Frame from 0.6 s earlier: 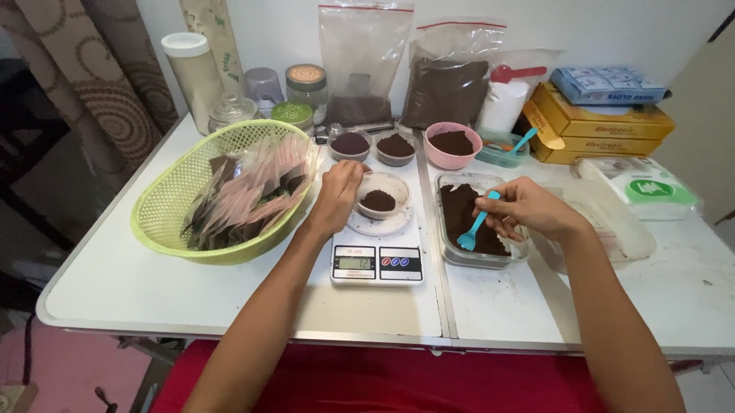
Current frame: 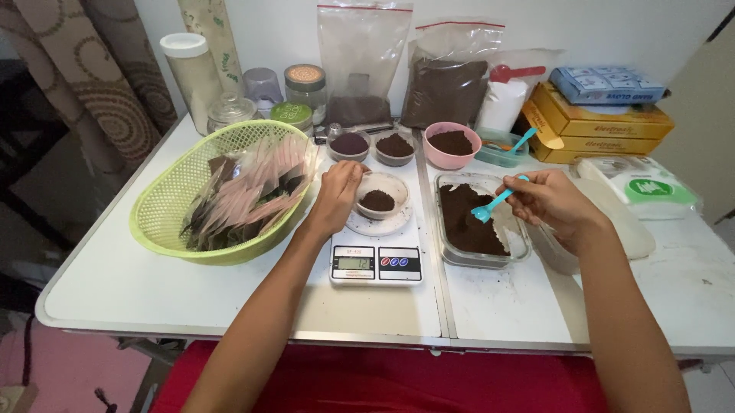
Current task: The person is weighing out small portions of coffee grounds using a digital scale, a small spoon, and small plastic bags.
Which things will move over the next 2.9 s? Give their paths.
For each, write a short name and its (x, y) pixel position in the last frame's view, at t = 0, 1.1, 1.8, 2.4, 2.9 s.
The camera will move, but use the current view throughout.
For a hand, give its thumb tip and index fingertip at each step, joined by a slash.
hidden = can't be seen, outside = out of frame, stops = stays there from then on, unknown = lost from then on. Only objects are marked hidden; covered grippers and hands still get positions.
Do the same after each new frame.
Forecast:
small turquoise plastic spoon: (497, 201) (509, 192) (418, 180) (431, 171) (468, 154)
right hand: (502, 180)/(504, 198) (512, 174)/(504, 189) (430, 169)/(425, 175) (452, 164)/(443, 167) (492, 144)/(481, 152)

